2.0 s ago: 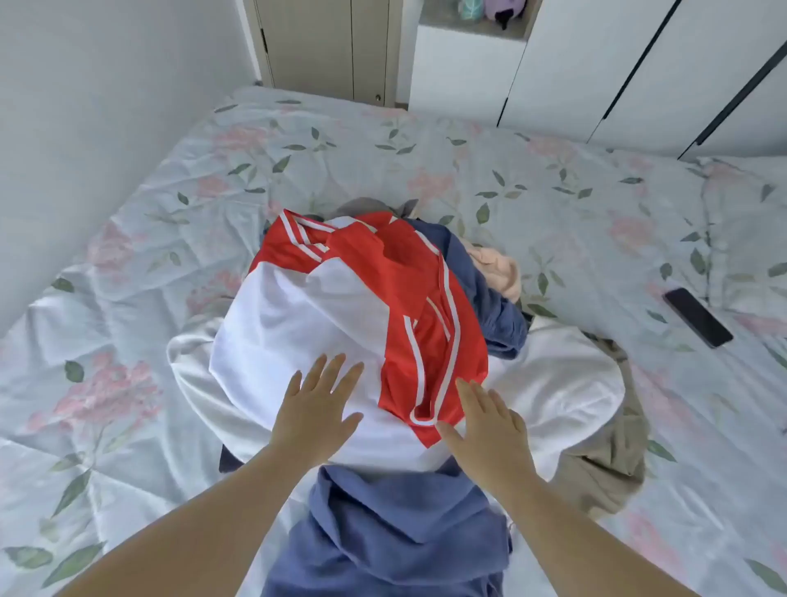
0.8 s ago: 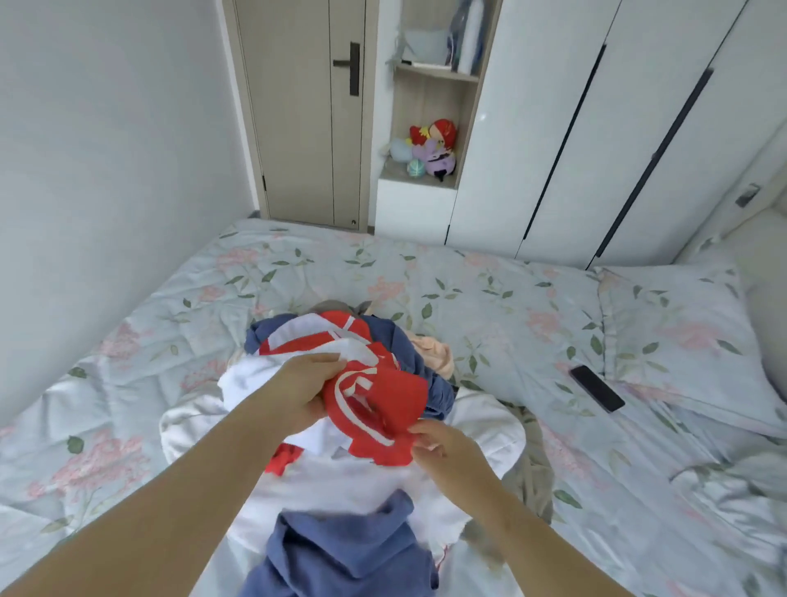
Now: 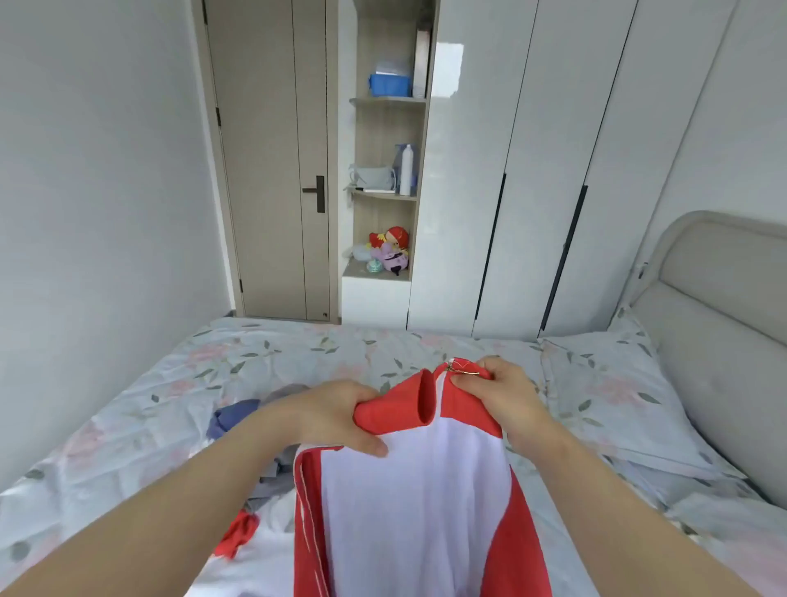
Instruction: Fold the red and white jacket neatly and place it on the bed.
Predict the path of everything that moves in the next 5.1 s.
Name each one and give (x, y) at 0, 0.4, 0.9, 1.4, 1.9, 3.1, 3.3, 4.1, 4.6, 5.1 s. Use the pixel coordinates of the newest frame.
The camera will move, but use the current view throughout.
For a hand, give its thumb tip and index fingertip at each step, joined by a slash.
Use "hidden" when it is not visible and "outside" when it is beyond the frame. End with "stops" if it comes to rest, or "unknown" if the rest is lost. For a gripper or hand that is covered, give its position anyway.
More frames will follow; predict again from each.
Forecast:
red and white zip jacket: (416, 492) (411, 492) (446, 549) outside outside outside outside outside outside (456, 591)
left hand: (390, 448)/(384, 427) (416, 412)/(428, 406) (403, 415)/(411, 409) (431, 501)/(407, 516) (422, 490)/(425, 493) (493, 535)/(496, 550) (469, 526)/(474, 537) (409, 561)/(390, 543) outside (325, 552)/(302, 550)
right hand: (451, 379)/(464, 387) (456, 455)/(423, 480) (502, 493)/(485, 467) (589, 523)/(561, 501) (618, 588)/(592, 565) (668, 572)/(675, 580) (616, 550)/(622, 557) (475, 552)/(472, 543) outside outside

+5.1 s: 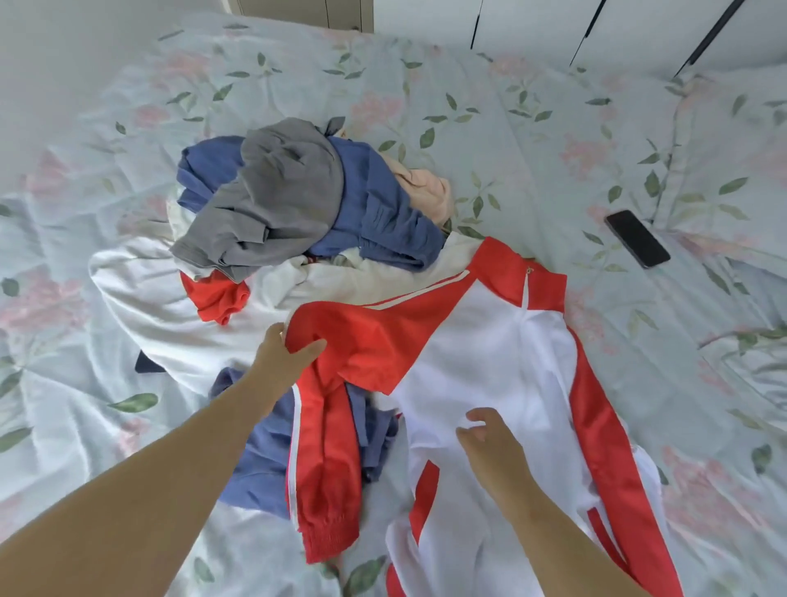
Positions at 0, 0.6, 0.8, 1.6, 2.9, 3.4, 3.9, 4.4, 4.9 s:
red and white zip jacket: (486, 400) (484, 417) (490, 419) (500, 422) (525, 413) (556, 404) (539, 411) (538, 411) (527, 424)
left hand: (323, 342)/(297, 333) (272, 341)/(270, 328) (332, 366)/(298, 322) (536, 381)/(529, 344) (612, 394)/(606, 361) (633, 429)/(626, 417) (556, 306)/(552, 266) (595, 340)/(592, 303) (586, 509)/(577, 473)
right hand: (462, 428)/(463, 415) (436, 459)/(440, 445) (453, 457)/(456, 443) (598, 403)/(598, 402) (722, 472)/(731, 471) outside (653, 397)/(689, 390) (664, 411)/(696, 415) (633, 580)/(644, 576)

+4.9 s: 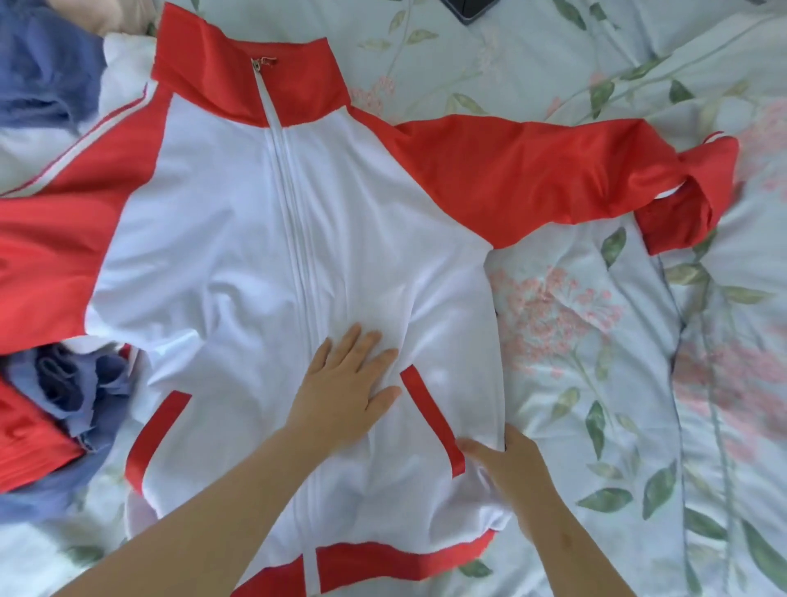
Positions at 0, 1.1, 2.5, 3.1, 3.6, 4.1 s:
red and white zip jacket: (314, 302) (304, 330) (311, 256) (311, 282) (316, 349) (320, 351)
left hand: (394, 380)/(393, 338) (230, 529)/(177, 472) (82, 343)/(141, 356) (153, 403)/(147, 406) outside/(187, 561) outside/(196, 580)
right hand: (456, 437)/(471, 427) (455, 523)/(495, 513) (439, 303)/(460, 298) (432, 379)/(453, 383) outside/(476, 579) outside/(478, 540)

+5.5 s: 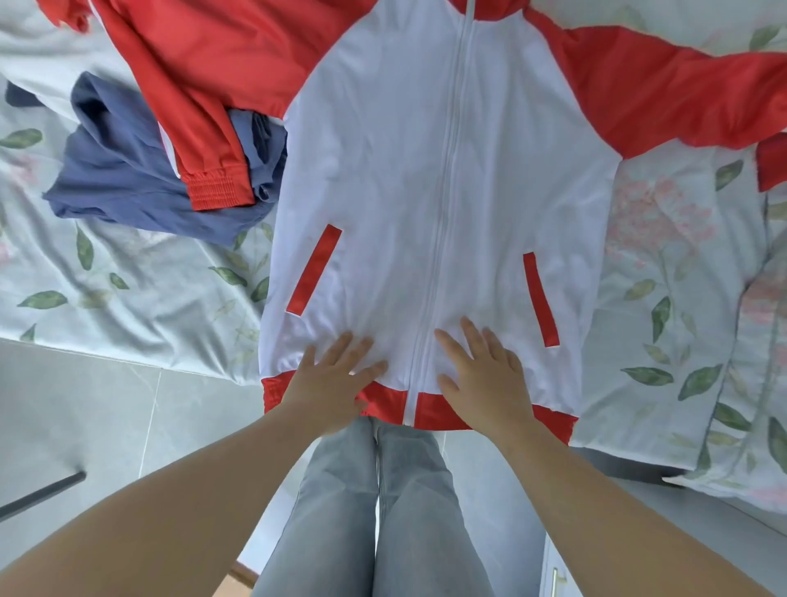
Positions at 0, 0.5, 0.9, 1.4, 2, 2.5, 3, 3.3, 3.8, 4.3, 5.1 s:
red and white zip jacket: (443, 203) (443, 203) (442, 180) (395, 117) (399, 136) (448, 184) (447, 188) (455, 171) (461, 161) (465, 156) (450, 165)
left hand: (372, 390)/(387, 351) (291, 228)/(291, 210) (174, 95)/(154, 107) (52, 4)/(35, 33) outside (414, 128)/(410, 123) (371, 128)/(372, 128) (473, 116)/(467, 129) (538, 143)/(543, 89) (554, 173)/(559, 137) (466, 51)/(458, 77)
right hand: (442, 368)/(441, 327) (382, 258)/(389, 225) (311, 165)/(323, 148) (292, 145)/(301, 135) (341, 121)/(343, 110) (510, 198)/(515, 193) (546, 153)/(550, 164) (622, 152)/(637, 148) (693, 139)/(706, 153) (715, 87)/(700, 115) (594, 152)/(601, 145)

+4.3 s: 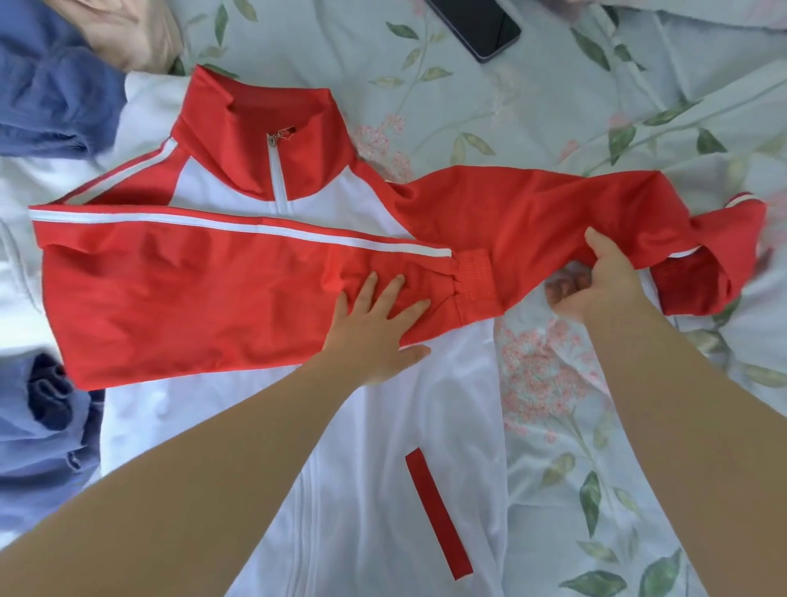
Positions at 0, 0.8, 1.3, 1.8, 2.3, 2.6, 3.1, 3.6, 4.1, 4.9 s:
red and white zip jacket: (307, 363) (298, 364) (295, 368) (307, 372) (301, 367) (304, 367) (288, 355) (299, 349) stops
left hand: (426, 343)/(426, 292) (270, 258)/(286, 264) (344, 253)/(337, 232) (151, 310)/(182, 308) (146, 317)/(26, 322) (141, 313)/(100, 299) (374, 267)/(378, 238) (409, 190)/(398, 190) (399, 229)/(389, 204) (264, 251)/(252, 241)
right hand: (576, 222)/(575, 240) (456, 329)/(456, 330) (494, 218)/(505, 204) (371, 325)/(365, 300) (450, 307)/(469, 268) (518, 321)/(519, 292) (467, 291)/(489, 272) (515, 302)/(522, 304) (473, 234)/(492, 218) (413, 168)/(434, 147)

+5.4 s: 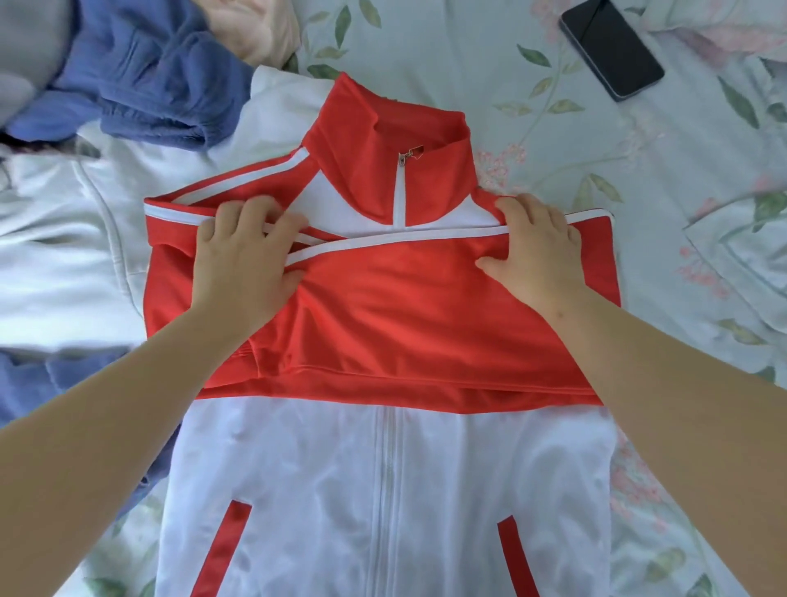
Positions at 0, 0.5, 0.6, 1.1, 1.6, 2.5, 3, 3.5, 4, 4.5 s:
red and white zip jacket: (387, 375) (390, 387) (387, 401) (375, 567) outside outside (382, 580) (381, 573) outside outside
left hand: (292, 272)/(288, 222) (294, 242)/(276, 189) (278, 242)/(280, 219) (220, 483)/(283, 476) outside outside outside/(346, 559) outside outside outside
right hand: (479, 260)/(501, 199) (487, 246)/(486, 212) (489, 253)/(483, 212) (566, 509)/(503, 460) outside outside outside/(426, 565) outside outside outside

